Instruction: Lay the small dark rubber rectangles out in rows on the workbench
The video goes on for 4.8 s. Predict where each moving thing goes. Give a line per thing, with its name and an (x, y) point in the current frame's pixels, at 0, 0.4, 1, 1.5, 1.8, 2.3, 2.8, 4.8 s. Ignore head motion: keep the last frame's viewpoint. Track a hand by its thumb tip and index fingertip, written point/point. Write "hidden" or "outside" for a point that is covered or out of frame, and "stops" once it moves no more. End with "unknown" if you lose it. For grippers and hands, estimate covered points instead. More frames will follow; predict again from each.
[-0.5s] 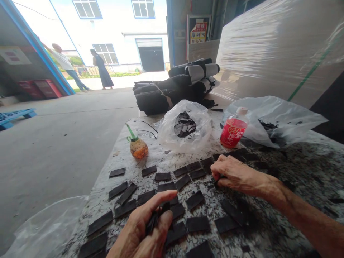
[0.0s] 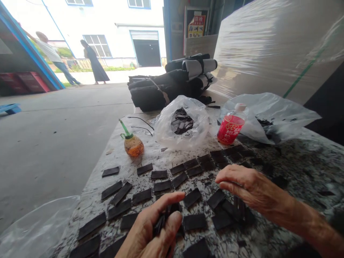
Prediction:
right hand: (224, 189)/(218, 192) (239, 210)/(234, 216) (236, 204)/(222, 201) (226, 197)/(222, 203) (227, 197)/(223, 204) (223, 201)/(225, 204) (229, 194)/(220, 195) (271, 234)/(270, 240)

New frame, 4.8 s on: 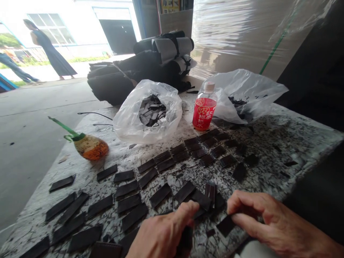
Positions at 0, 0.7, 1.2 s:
right hand: (236, 220)/(234, 226) (235, 208)/(228, 211) (232, 205)/(227, 210)

